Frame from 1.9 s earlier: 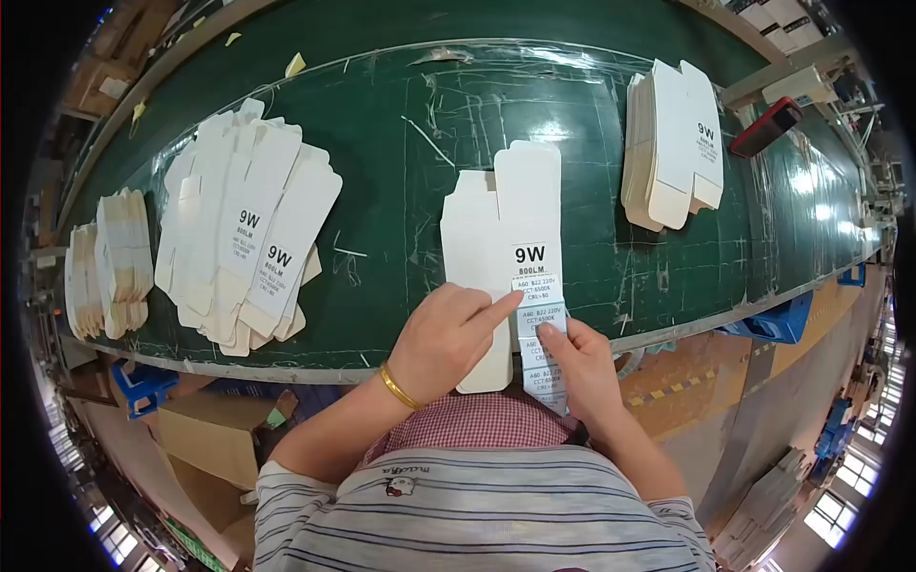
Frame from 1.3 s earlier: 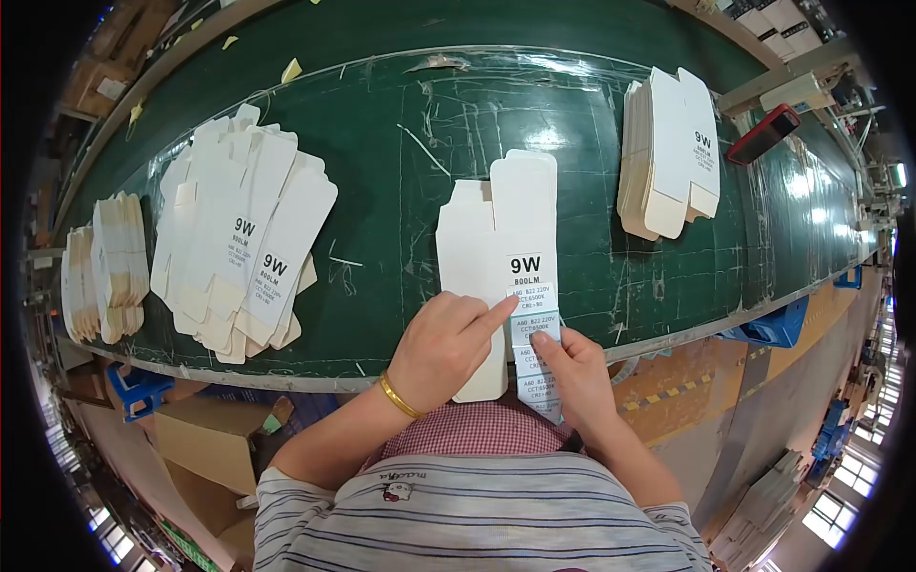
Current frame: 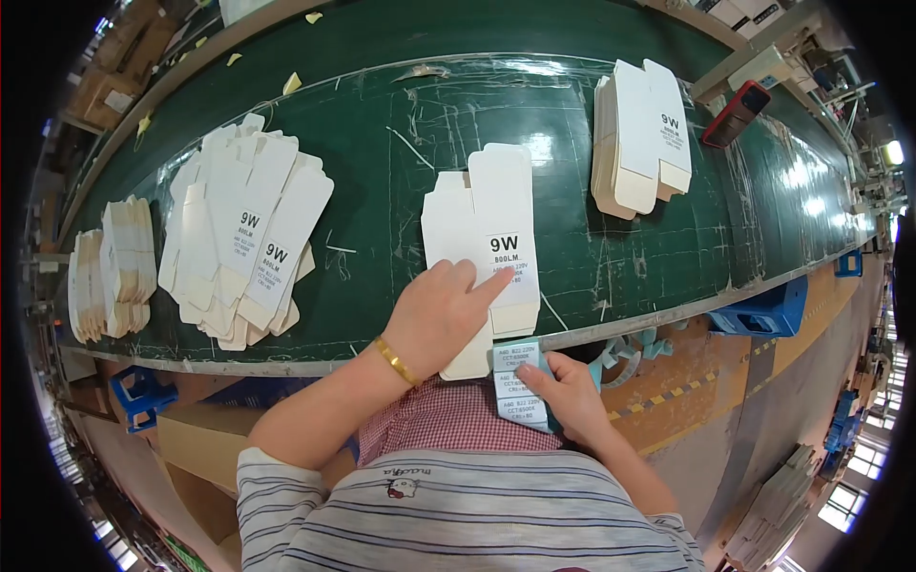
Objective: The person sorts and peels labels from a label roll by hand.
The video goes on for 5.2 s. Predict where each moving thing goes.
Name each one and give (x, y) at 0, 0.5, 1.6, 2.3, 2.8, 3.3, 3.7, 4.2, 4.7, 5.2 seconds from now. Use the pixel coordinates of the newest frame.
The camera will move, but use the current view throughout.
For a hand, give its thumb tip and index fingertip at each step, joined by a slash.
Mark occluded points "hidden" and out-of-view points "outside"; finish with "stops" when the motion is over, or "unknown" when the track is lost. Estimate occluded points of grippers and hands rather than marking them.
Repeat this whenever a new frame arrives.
blue strip of printed labels: (520, 383) (549, 390) (532, 398) (525, 353) (526, 345) (521, 336) (521, 332) (521, 332) (521, 338) (543, 375)
flat white 9W carton: (481, 253) (479, 253) (219, 230) stops
left hand: (480, 302)/(505, 273) (492, 317)/(499, 300) (507, 399)/(517, 372) (501, 331)/(512, 313) (482, 300)/(490, 268) (465, 308)/(491, 278) (468, 304)/(490, 270) (475, 302)/(495, 269) (473, 298)/(503, 264) (470, 316)/(495, 289)
right hand: (523, 368)/(515, 368) (556, 382)/(546, 375) (535, 401)/(531, 384) (523, 354)/(525, 354) (527, 319)/(517, 336) (522, 297)/(507, 314) (521, 295)/(507, 311) (522, 297)/(508, 313) (522, 326)/(516, 336) (562, 376)/(545, 382)

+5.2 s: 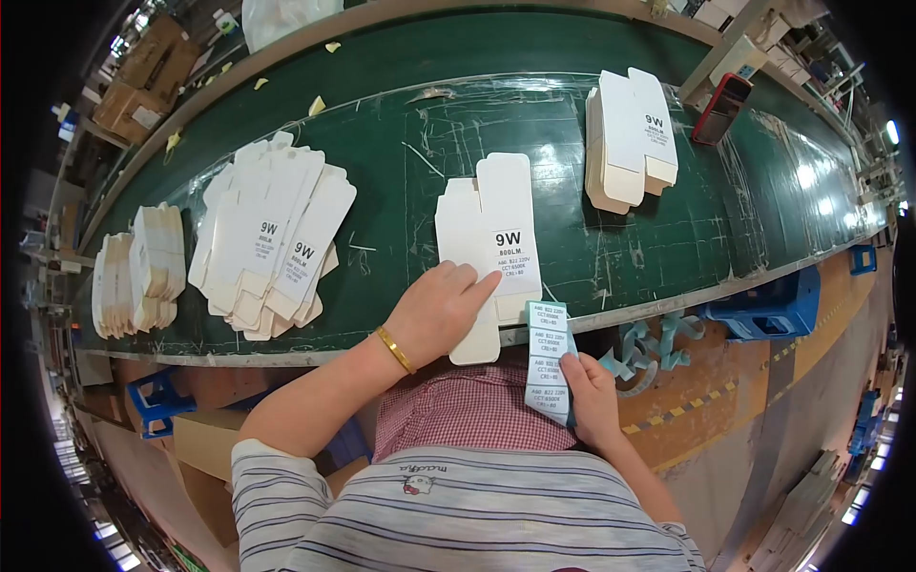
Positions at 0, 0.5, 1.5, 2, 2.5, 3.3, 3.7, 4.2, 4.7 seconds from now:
blue strip of printed labels: (548, 360) (545, 378) (553, 381) (540, 355) (526, 336) (525, 325) stops
flat white 9W carton: (487, 252) (489, 246) (229, 228) stops
left hand: (477, 300)/(498, 275) (504, 305)/(504, 300) (528, 379)/(538, 354) (509, 337)/(519, 321) (472, 292)/(484, 266) (475, 298)/(494, 268) (476, 296)/(496, 267) (477, 296)/(500, 264) (472, 296)/(489, 274)
right hand: (566, 360)/(551, 368) (560, 372)/(545, 385) (546, 388)/(554, 336) (534, 345)/(539, 342) (528, 309)/(515, 314) (526, 297)/(513, 302) stops

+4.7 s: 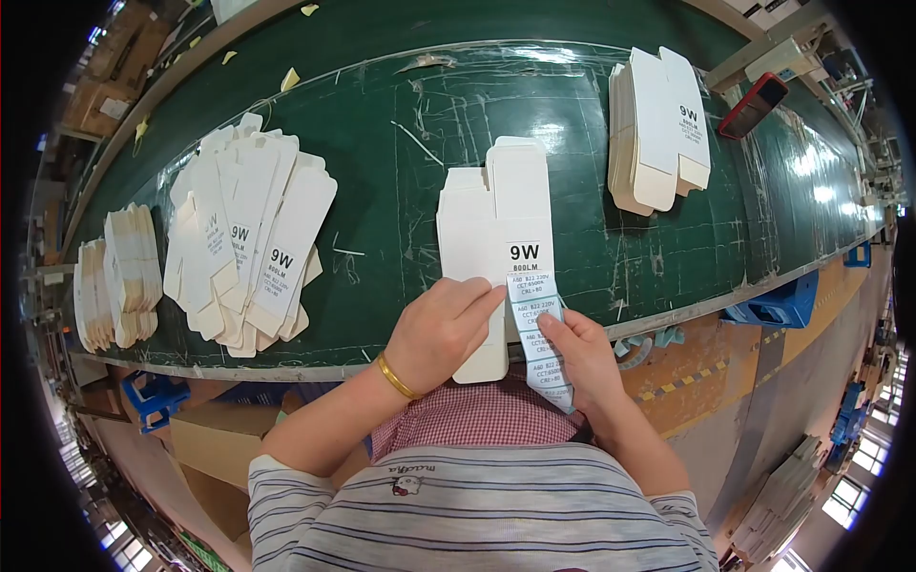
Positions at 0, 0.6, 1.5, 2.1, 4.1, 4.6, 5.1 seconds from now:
blue strip of printed labels: (544, 347) (574, 309) (546, 330) stops
right hand: (544, 316)/(528, 314) (549, 228)/(537, 247) (552, 310)/(536, 311) stops

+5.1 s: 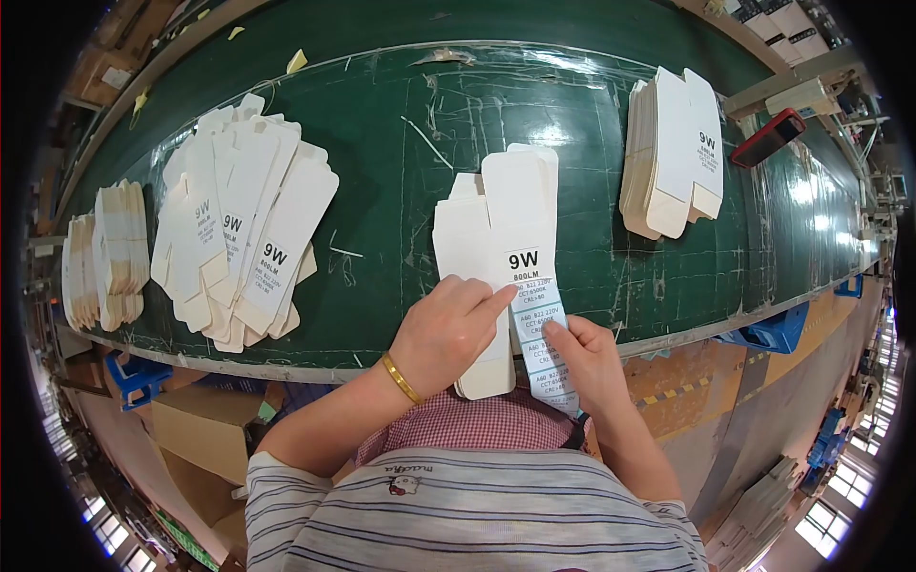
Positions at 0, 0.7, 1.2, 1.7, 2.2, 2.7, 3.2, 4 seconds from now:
blue strip of printed labels: (547, 350) (549, 353) (556, 388) (571, 386) (573, 395) (565, 405) (536, 386) (539, 414)
flat white 9W carton: (495, 263) (495, 263) (495, 263) (495, 263) (495, 260) (465, 230) (239, 232) (239, 232)
left hand: (486, 319)/(512, 291) (496, 316)/(543, 278) (487, 337)/(519, 306) (510, 353)/(535, 335) (502, 352)/(504, 341) (410, 356)/(408, 352) (470, 430)/(475, 392) (516, 390)/(525, 372)
right hand: (548, 326)/(534, 330) (545, 333)/(536, 340) (556, 398)/(547, 390) (571, 396)/(562, 387) (575, 407)/(567, 398) (563, 411)/(555, 403) (545, 414)/(542, 399) (534, 391)/(530, 383)

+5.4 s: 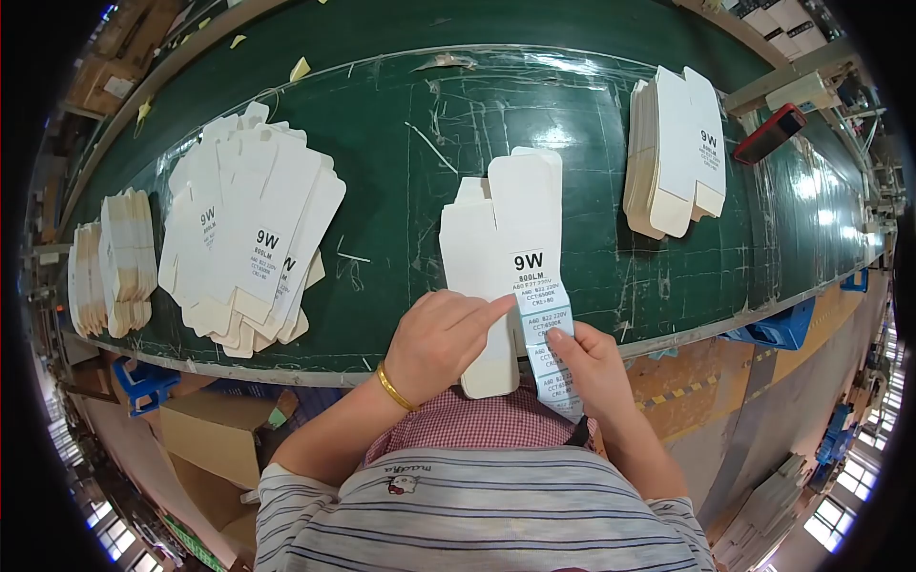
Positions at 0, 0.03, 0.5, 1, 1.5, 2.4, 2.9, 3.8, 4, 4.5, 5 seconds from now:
blue strip of printed labels: (550, 355) (549, 354) (550, 354) (550, 354) (549, 353) (550, 381) (567, 396) (546, 414) (556, 424) (556, 408) (547, 366)
flat white 9W carton: (502, 266) (502, 266) (502, 266) (502, 266) (502, 266) (502, 266) (497, 265) (213, 228) stops
left hand: (480, 327)/(508, 299) (480, 327)/(509, 299) (483, 328)/(513, 301) (483, 326)/(512, 299) (485, 324)/(515, 297) (501, 314)/(535, 288) (519, 341)/(533, 324) (484, 430)/(492, 397) (534, 425)/(542, 401) (532, 385)/(543, 367) (495, 333)/(508, 299)
right hand: (552, 333)/(537, 333) (551, 332)/(536, 332) (548, 329)/(533, 330) (548, 329)/(534, 330) (547, 329)/(533, 331) (552, 370)/(542, 377) (570, 391)/(557, 387) (550, 419)/(540, 409) (559, 424)/(551, 407) (551, 389)/(544, 385) (547, 341)/(531, 346)

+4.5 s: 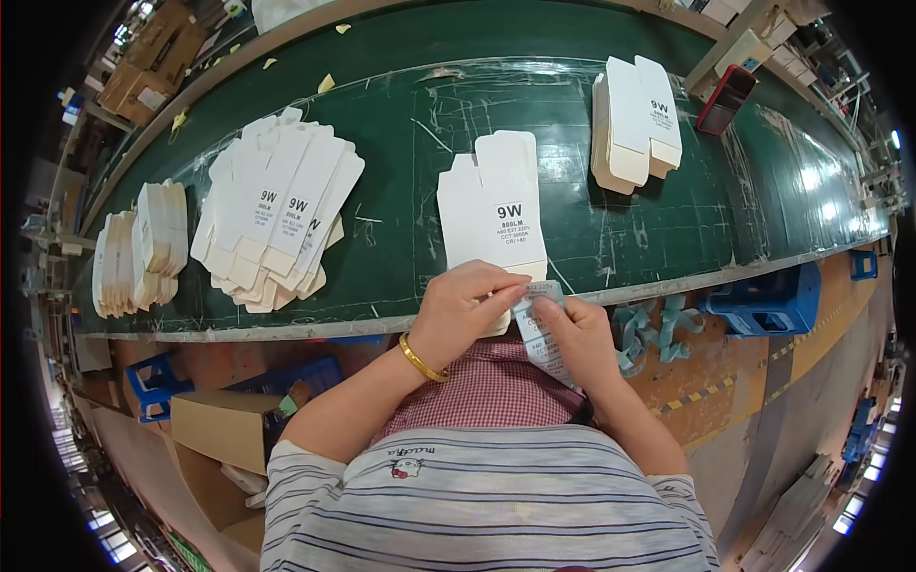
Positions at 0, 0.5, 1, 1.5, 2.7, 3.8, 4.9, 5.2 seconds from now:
blue strip of printed labels: (541, 326) (534, 300) (532, 292) (531, 294) (533, 306) (559, 341) (544, 359) (538, 356)
flat white 9W carton: (490, 226) (490, 226) (490, 226) (490, 226) (490, 226) (382, 201) (217, 218) (217, 218)
left hand: (513, 294)/(522, 279) (482, 260)/(490, 228) (482, 267)/(500, 233) (483, 265)/(501, 231) (488, 262)/(511, 229) (361, 269)/(361, 263) (513, 326)/(522, 305) (506, 327)/(514, 310)
right hand: (535, 309)/(531, 314) (531, 275)/(519, 286) (529, 266)/(517, 277) (528, 265)/(515, 275) (539, 310)/(534, 317) (563, 339)/(553, 335) (550, 319)/(543, 325) (548, 312)/(542, 324)

